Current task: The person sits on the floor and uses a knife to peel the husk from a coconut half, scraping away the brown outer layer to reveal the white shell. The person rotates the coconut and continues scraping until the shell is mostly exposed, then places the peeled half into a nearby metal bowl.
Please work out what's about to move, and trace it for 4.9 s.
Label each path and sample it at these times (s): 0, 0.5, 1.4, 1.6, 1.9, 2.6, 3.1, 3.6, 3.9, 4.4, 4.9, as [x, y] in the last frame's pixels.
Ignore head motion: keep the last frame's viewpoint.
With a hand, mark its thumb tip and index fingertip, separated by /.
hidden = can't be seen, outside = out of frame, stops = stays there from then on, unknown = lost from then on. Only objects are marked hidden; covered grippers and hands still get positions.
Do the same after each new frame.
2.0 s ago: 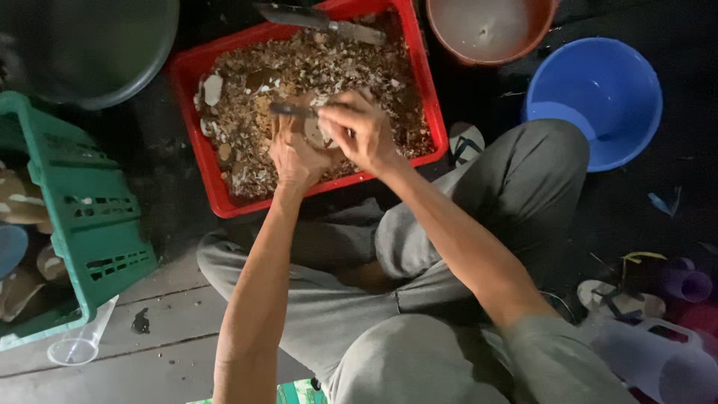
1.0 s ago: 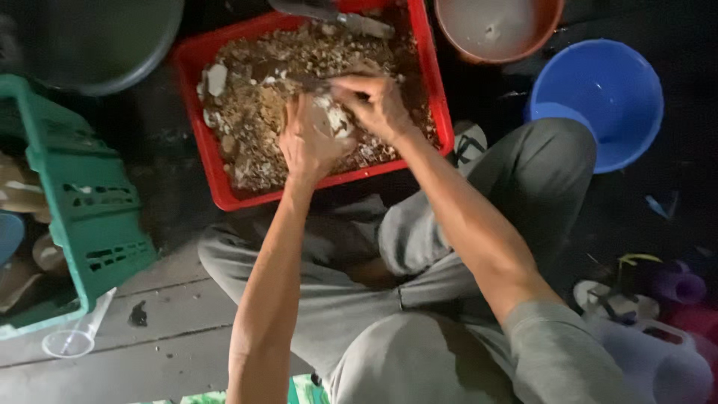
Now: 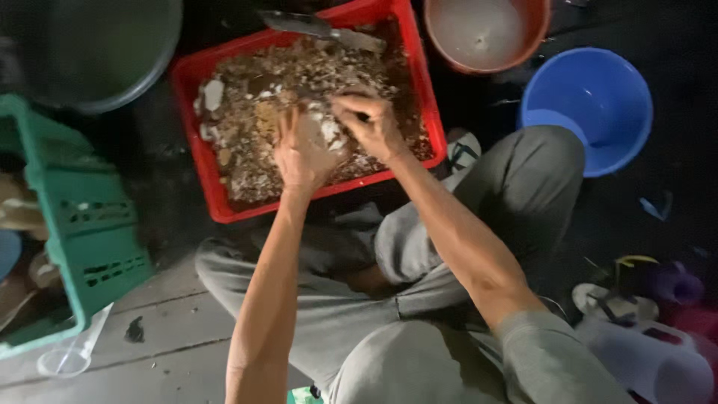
partly peeled coconut: [325, 130] [321, 132] [324, 128] [317, 129] [320, 123] [320, 126] [317, 133] [309, 131] [314, 130] [318, 123] [317, 129]
small dark peeling knife: [334, 102] [349, 96] [341, 108] [318, 114] [329, 98] [351, 84] [358, 88] [299, 125] [309, 107] [323, 97] [349, 96]
left hand: [347, 139]/[295, 99] [344, 167]/[310, 91] [345, 152]/[304, 100] [343, 145]/[309, 100] [347, 148]/[302, 103] [343, 153]/[299, 103] [340, 161]/[304, 95] [337, 145]/[302, 99] [332, 147]/[301, 106] [337, 142]/[302, 107] [336, 152]/[299, 101]
right hand: [327, 118]/[321, 106] [365, 104]/[359, 95] [351, 113]/[346, 105] [340, 122]/[337, 118] [335, 116]/[331, 107] [367, 103]/[362, 100] [373, 99]/[367, 91] [329, 124]/[324, 120] [323, 119]/[320, 109] [332, 116]/[329, 110] [361, 112]/[354, 104]

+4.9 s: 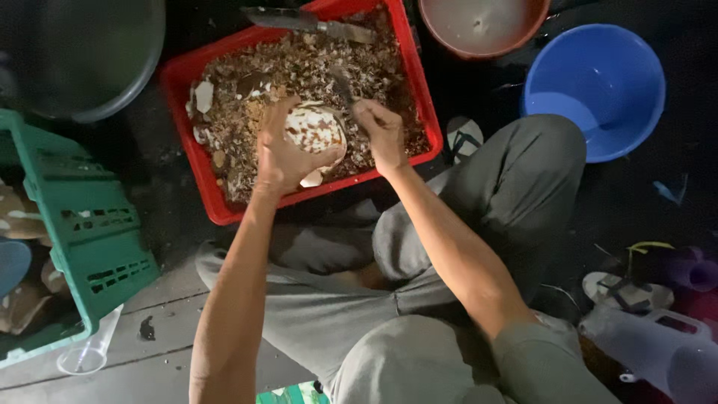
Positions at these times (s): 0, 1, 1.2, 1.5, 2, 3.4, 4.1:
small dark peeling knife: [348, 97] [348, 103] [350, 108] [314, 116] [313, 111] [348, 110] [348, 115]
left hand: [335, 156]/[296, 106] [344, 177]/[290, 100] [340, 169]/[299, 107] [334, 162]/[293, 107] [335, 159]/[294, 108] [346, 151]/[287, 104] [346, 164]/[271, 117]
right hand: [360, 112]/[353, 105] [361, 114]/[355, 108] [353, 120]/[348, 116] [323, 122]/[318, 113] [323, 125]/[319, 114] [360, 111]/[354, 106] [353, 134]/[354, 118]

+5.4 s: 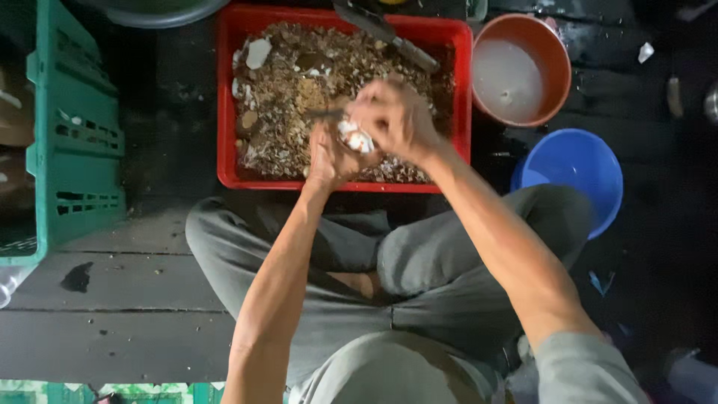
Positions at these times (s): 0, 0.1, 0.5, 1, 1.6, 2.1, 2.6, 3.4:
partly peeled coconut: [356, 135] [356, 130] [356, 119] [367, 132] [355, 132] [358, 111] [367, 125] [361, 126]
small dark peeling knife: [334, 113] [340, 100] [339, 118] [402, 100] [393, 116] [388, 114] [389, 111] [367, 97]
left hand: [382, 147]/[350, 108] [381, 151]/[348, 107] [379, 143]/[345, 100] [387, 175]/[360, 85] [381, 151]/[332, 87] [383, 129]/[346, 79] [388, 157]/[351, 93] [381, 152]/[357, 99]
right hand: [358, 115]/[355, 111] [357, 119]/[354, 116] [373, 123]/[370, 110] [412, 116]/[408, 107] [399, 124]/[394, 119] [397, 126]/[389, 122] [399, 122]/[388, 118] [386, 106]/[381, 95]

